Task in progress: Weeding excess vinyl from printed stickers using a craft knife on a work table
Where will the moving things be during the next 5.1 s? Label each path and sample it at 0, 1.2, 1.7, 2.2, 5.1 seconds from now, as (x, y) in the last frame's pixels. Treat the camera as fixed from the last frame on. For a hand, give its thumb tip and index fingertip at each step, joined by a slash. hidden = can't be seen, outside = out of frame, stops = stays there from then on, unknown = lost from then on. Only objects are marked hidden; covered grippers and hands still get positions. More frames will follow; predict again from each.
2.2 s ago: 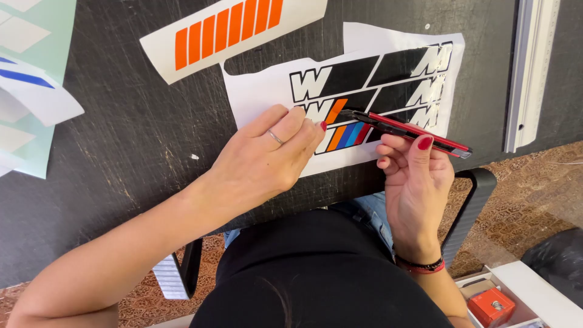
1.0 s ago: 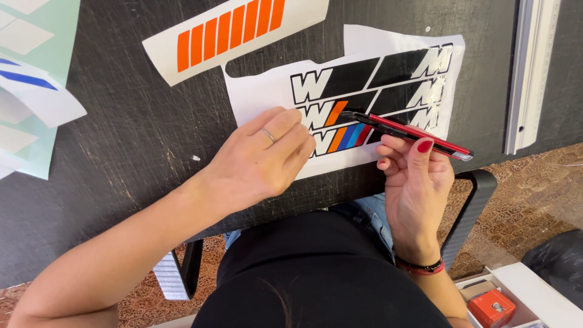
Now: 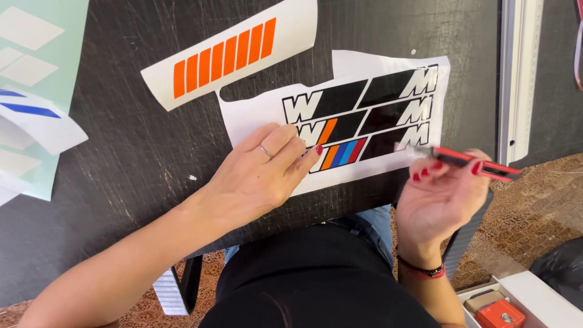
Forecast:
red and black craft knife: (465, 161) (341, 176) (361, 148) (545, 150) outside
white sheet with three black WM logos: (339, 126) (334, 133) (335, 137) (336, 144) (336, 144)
left hand: (305, 148)/(314, 149) (296, 147)/(284, 164) (294, 145)/(285, 166) (316, 253)/(317, 269) outside
right hand: (475, 165)/(460, 159) (353, 169)/(325, 153) (377, 146)/(354, 128) outside/(565, 119) outside

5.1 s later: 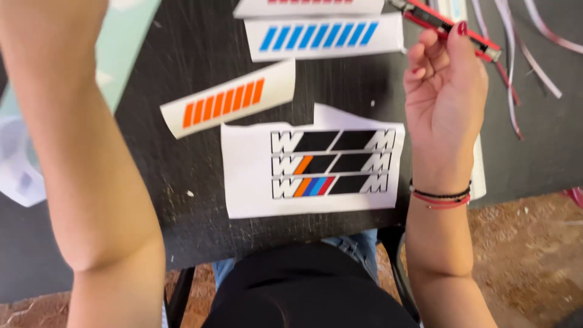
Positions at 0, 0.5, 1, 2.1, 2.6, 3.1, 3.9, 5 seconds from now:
red and black craft knife: (445, 27) outside (439, 14) (436, 94) (435, 94) (431, 96) (438, 98) (485, 149)
backing sheet with dark blue stripes: (20, 162) (20, 162) (159, 92) (316, 74) (316, 73) (317, 73) (319, 73) (360, 76)
dark blue vinyl stripe: hidden hidden hidden (371, 65) (371, 65) (371, 65) (374, 64) (419, 127)
left hand: outside/(63, 4) outside (177, 56)/(185, 68) (352, 73)/(340, 76) (360, 67)/(352, 68) (361, 71)/(351, 70) (357, 69)/(383, 42) (336, 138)/(325, 113)
right hand: (459, 25)/(437, 29) (476, 5)/(469, 13) (462, 14)/(452, 31) (447, 97)/(422, 94) (445, 96)/(419, 92) (441, 99)/(416, 98) (448, 102)/(413, 98) (495, 152)/(479, 154)

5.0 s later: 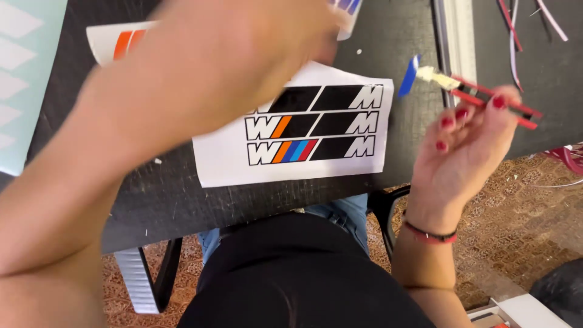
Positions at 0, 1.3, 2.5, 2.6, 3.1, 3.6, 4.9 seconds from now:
red and black craft knife: (483, 97) (353, 155) stops
backing sheet with dark blue stripes: (341, 13) (340, 33) stops
dark blue vinyl stripe: (409, 77) (304, 125) stops
left hand: (315, 90)/(299, 59) (295, 153)/(262, 126) (291, 145)/(262, 136) (292, 146)/(262, 137) (287, 137)/(267, 139) (293, 155)/(259, 154) (290, 154)/(260, 154)
right hand: (494, 100)/(477, 104) (365, 166)/(359, 161) stops

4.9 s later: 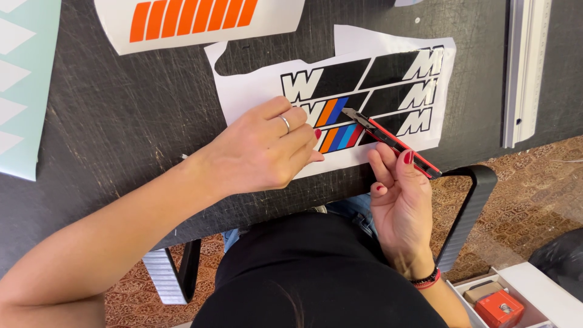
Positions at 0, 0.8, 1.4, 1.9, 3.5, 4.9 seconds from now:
red and black craft knife: (394, 142) (394, 142) (393, 144) (398, 140) (517, 106) outside
backing sheet with dark blue stripes: (407, 3) (407, 3) (407, 3) (407, 3) outside outside
dark blue vinyl stripe: (337, 110) (337, 110) (337, 109) (335, 109) (324, 111) (324, 111)
left hand: (332, 149)/(296, 149) (325, 156)/(297, 151) (328, 148)/(315, 126) (327, 137)/(308, 132) (356, 11)/outside outside
right hand: (406, 154)/(398, 151) (406, 155)/(398, 151) (404, 156)/(397, 152) (412, 149)/(400, 146) (543, 120)/(495, 76) outside

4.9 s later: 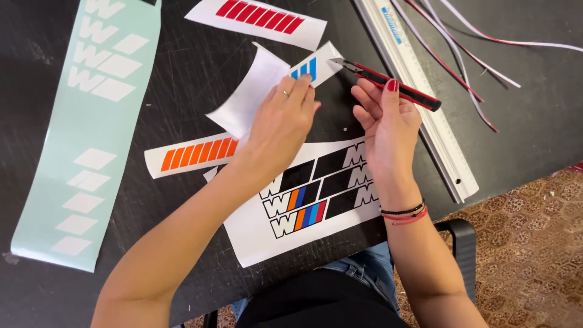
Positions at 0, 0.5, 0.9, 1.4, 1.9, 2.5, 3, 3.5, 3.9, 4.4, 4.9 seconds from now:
red and black craft knife: (388, 84) (377, 73) (374, 76) (371, 79) (375, 79) (377, 78) (432, 146) (368, 212) (362, 212) stops
backing sheet with light blue stripes: (293, 80) (289, 80) (288, 81) (288, 82) (287, 83) (288, 83) (269, 107) (247, 133) hidden hidden hidden
light blue vinyl stripe: (312, 69) (312, 69) (312, 69) (312, 69) (312, 69) (310, 60) (368, 143) (327, 184) (319, 186) stops
left hand: (317, 101)/(310, 88) (302, 86)/(306, 81) (298, 86)/(306, 80) (299, 85)/(305, 74) (299, 82)/(304, 68) (317, 87)/(310, 64) (291, 139)/(291, 144) (310, 217)/(300, 169) (310, 234)/(294, 166) stops
right hand: (396, 79)/(376, 88) (380, 73)/(357, 74) (376, 73)/(356, 79) (368, 78)/(343, 79) (377, 76)/(354, 79) (379, 76)/(356, 79) (441, 142)/(428, 142) (383, 220)/(372, 218) (374, 221)/(366, 217) stops

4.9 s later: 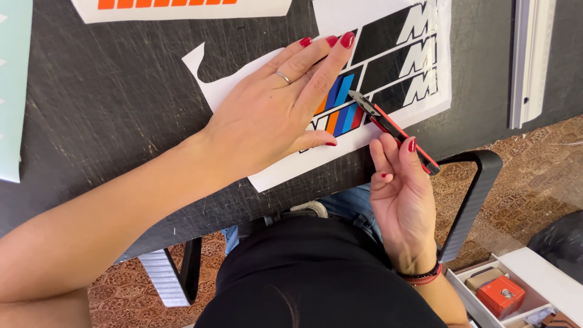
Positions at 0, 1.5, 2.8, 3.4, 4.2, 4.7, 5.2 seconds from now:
left hand: (335, 149)/(346, 46) (334, 144)/(345, 49) (334, 142)/(340, 57) (338, 139)/(345, 75) (344, 126)/(347, 72) stops

